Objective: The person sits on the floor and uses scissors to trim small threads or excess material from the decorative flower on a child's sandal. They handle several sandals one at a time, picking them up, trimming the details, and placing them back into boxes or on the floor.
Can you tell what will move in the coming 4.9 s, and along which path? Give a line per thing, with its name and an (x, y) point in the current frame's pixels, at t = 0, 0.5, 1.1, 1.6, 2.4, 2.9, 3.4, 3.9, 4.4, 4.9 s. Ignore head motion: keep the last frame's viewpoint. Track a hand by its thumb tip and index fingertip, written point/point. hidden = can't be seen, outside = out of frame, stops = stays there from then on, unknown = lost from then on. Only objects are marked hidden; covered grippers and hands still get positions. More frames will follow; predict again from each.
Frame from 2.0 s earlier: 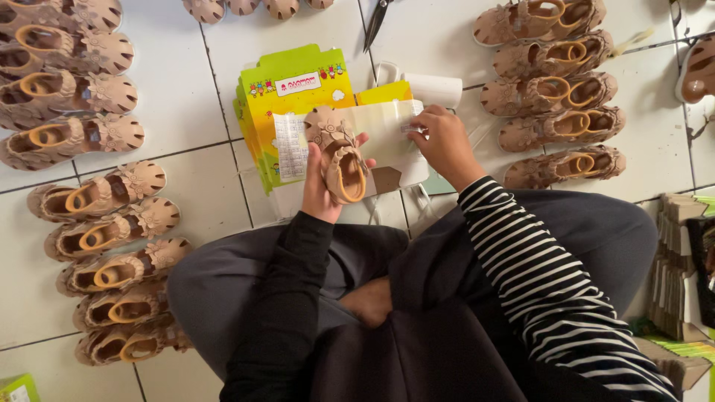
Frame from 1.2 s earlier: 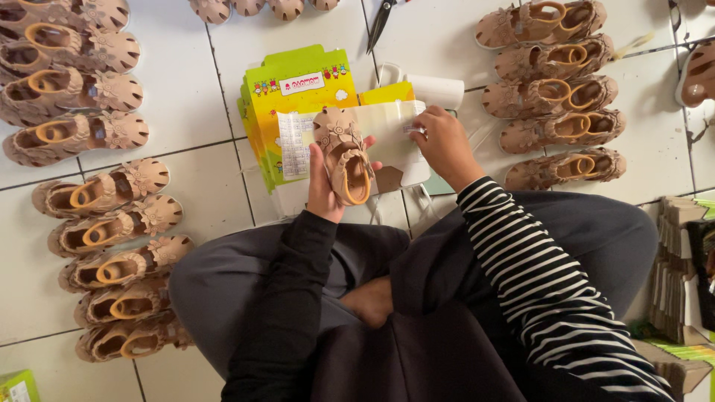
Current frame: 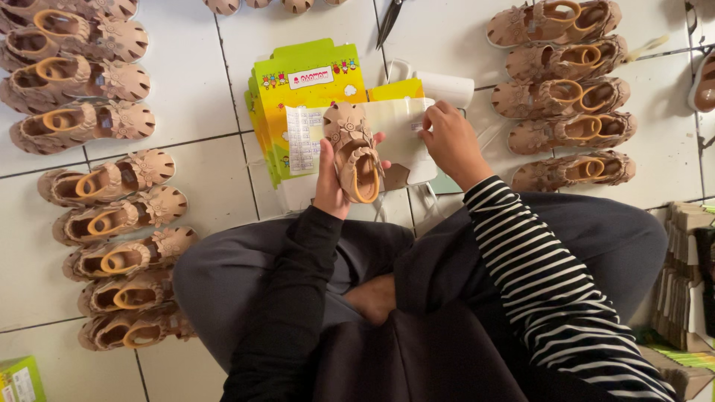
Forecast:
tan flower sandal: (352, 152) (354, 152) (364, 157) (364, 161) (360, 159) (343, 153) (331, 155) (357, 141) outside outside
white sticker sheet: (384, 127) (384, 127) (384, 127) (384, 127) (384, 127) (384, 127) (384, 127) (384, 127) (373, 148) (371, 149)
left hand: (318, 141)/(367, 130) (319, 140)/(370, 131) (331, 145)/(374, 139) (332, 153)/(368, 142) (328, 149)/(370, 137) (313, 149)/(349, 130) (299, 160)/(328, 131) (312, 148)/(344, 126) (318, 147)/(286, 120) (307, 154)/(299, 125)
right hand: (420, 135)/(427, 128) (421, 134)/(425, 128) (406, 164)/(382, 154) (390, 170)/(385, 165) (396, 170)/(370, 157) (367, 193)/(357, 181) (371, 199)/(351, 175) (386, 174)/(387, 164) outside outside

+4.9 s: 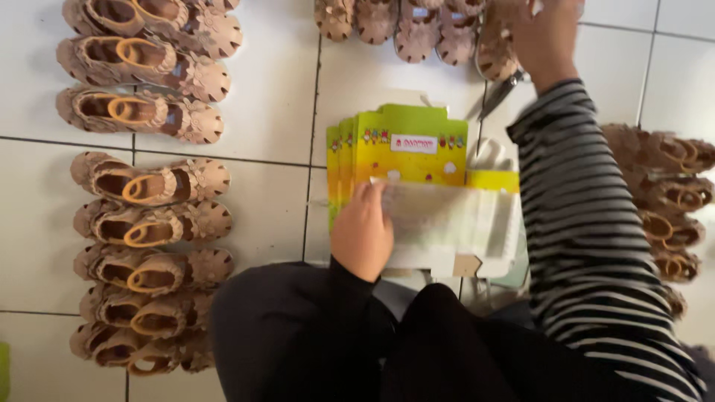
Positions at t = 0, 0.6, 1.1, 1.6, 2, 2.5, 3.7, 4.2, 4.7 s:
white sticker sheet: (441, 221) (438, 212) (506, 286) outside outside stops
white paper roll: (537, 187) (537, 187) (537, 187) (537, 187) (537, 187) (537, 187) (591, 193) outside hidden
green and yellow shoebox: (416, 168) (416, 168) (416, 168) (416, 168) (416, 168) (416, 168) (402, 181) (390, 180) (387, 169)
left hand: (381, 214)/(383, 184) (395, 210)/(396, 172) (520, 363)/(523, 302) (523, 358)/(536, 332) (475, 312)/(481, 291) (364, 205)/(339, 173) (353, 200)/(330, 177) (355, 193)/(339, 173) (347, 189)/(319, 151)
right hand: outside (496, 217)/(514, 194) (546, 294)/(550, 265) outside outside (535, 216)/(538, 211) (613, 194)/(568, 176) outside (641, 370)/(681, 360)

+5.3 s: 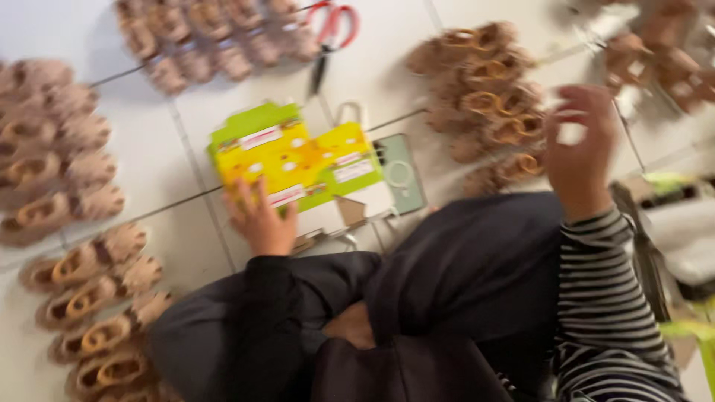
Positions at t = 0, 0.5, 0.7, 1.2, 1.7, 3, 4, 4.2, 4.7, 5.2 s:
red-handled scissors: (325, 47) (325, 47) (329, 48) (387, 98) (399, 138) (388, 151) stops
green and yellow shoebox: (293, 173) (297, 173) (298, 174) (299, 174) (296, 173) (223, 183) (278, 211) (278, 211) (273, 212) (277, 203)
left hand: (292, 205)/(259, 178) (266, 195)/(231, 195) (271, 198)/(239, 196) (268, 197)/(234, 196) (253, 218)/(243, 210) (260, 217)/(306, 202) (395, 235)/(389, 238) (397, 240)/(391, 243) (393, 246)/(388, 248) (221, 262)/(227, 259)
right hand: (550, 127)/(552, 109) (347, 90)/(334, 81) (335, 81)/(311, 72) (412, 136)/(395, 130) (392, 169)/(389, 165) (275, 162)/(185, 161) (248, 189)/(244, 170) (247, 188)/(243, 170) (245, 191)/(239, 171) (258, 181)/(253, 161)

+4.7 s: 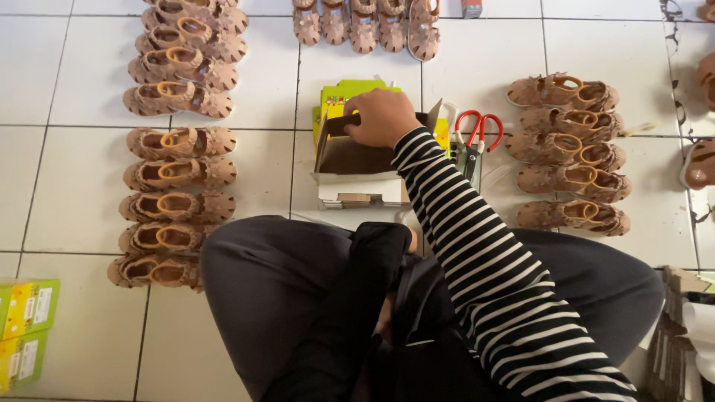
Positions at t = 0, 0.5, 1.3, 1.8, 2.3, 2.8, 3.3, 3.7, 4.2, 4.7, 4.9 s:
green and yellow shoebox: (366, 150) (365, 150) (379, 150) (396, 130) (395, 143) (379, 146) (389, 141) (402, 123) (379, 116) stops
tan flower sandal: (197, 173) (197, 173) (197, 173) (197, 173) (197, 173) (197, 173) (197, 173) (197, 173) (197, 173) (197, 173) (213, 171)
tan flower sandal: (195, 207) (195, 207) (195, 207) (195, 207) (195, 207) (195, 207) (195, 207) (195, 207) (195, 207) (195, 207) (219, 197)
left hand: (430, 243)/(424, 244) (302, 177)/(304, 179) (339, 194)/(332, 123) (388, 176)/(341, 130) (369, 159)/(328, 123) (357, 155)/(334, 128) (373, 151)/(349, 127) (391, 161)/(353, 102) (186, 184)/(184, 170) (108, 229)/(107, 225) (120, 220)/(119, 214)
right hand: (343, 131)/(344, 114) (351, 131)/(352, 115) (362, 126)/(366, 119) (452, 104)/(446, 76) (458, 110)/(464, 85) (417, 120)/(413, 125) (429, 137)/(439, 110) (418, 157)/(435, 152) (345, 148)/(359, 152) (229, 210)/(212, 197) (237, 195)/(230, 189)

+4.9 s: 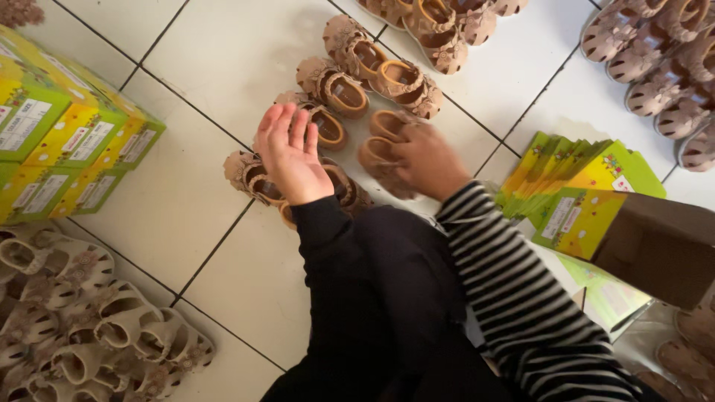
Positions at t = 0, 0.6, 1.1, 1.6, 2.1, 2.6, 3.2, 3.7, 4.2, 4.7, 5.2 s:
tan flower sandal: (397, 127) (504, 249) (574, 274) (618, 287) (653, 315) (594, 270) (603, 297) (603, 300) (618, 310) (598, 279) (646, 318)
tan flower sandal: (388, 163) (622, 367) (664, 320) (692, 322) stops
left hand: (282, 123)/(279, 110) (500, 207)/(518, 232) (574, 250)/(599, 271) (609, 267)/(643, 281) (650, 350)/(651, 279) (588, 296)/(595, 254) (588, 314)/(593, 287) (586, 317)/(593, 285) (598, 327)/(605, 300) (598, 326)/(574, 239) (641, 367)/(620, 275)
right hand: (397, 166)/(393, 154) (592, 369)/(584, 346) (642, 313)/(641, 293) (650, 273)/(641, 260) (699, 316)/(698, 297) (687, 387)/outside (579, 394)/(630, 354) (584, 390)/(637, 356) (589, 393)/(632, 352) (605, 389)/(654, 358) (640, 377)/(704, 380)

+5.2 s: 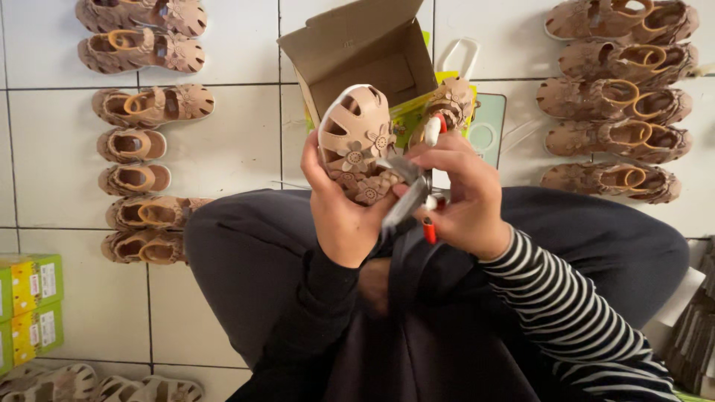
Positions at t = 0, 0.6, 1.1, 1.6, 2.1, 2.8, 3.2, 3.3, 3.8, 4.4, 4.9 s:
red-handled scissors: (419, 188) (481, 140) (526, 131) (487, 183) (458, 169) (520, 136) (474, 129) (477, 131) (460, 141) (451, 144) (447, 146)
tan flower sandal: (360, 145) (350, 140) (355, 148) (368, 154) (407, 157) (386, 153) (417, 179) (423, 182) (416, 198) (422, 205) (420, 203)
left hand: (403, 184)/(313, 129) (389, 171)/(304, 124) (393, 184)/(306, 128) (411, 190)/(322, 138) (419, 187)/(376, 155) (423, 189)/(346, 136) (438, 232)/(375, 135) (437, 240)/(377, 138) (385, 205)/(384, 198) (410, 229)/(407, 223) (412, 218)/(426, 202)
right hand: (400, 193)/(417, 160) (446, 175)/(455, 140) (480, 163)/(497, 134) (448, 207)/(462, 169) (420, 177)/(450, 148) (481, 161)/(495, 132) (450, 177)/(454, 121) (452, 179)/(454, 121) (436, 183)/(437, 143) (427, 185)/(430, 145) (427, 189)/(430, 148)

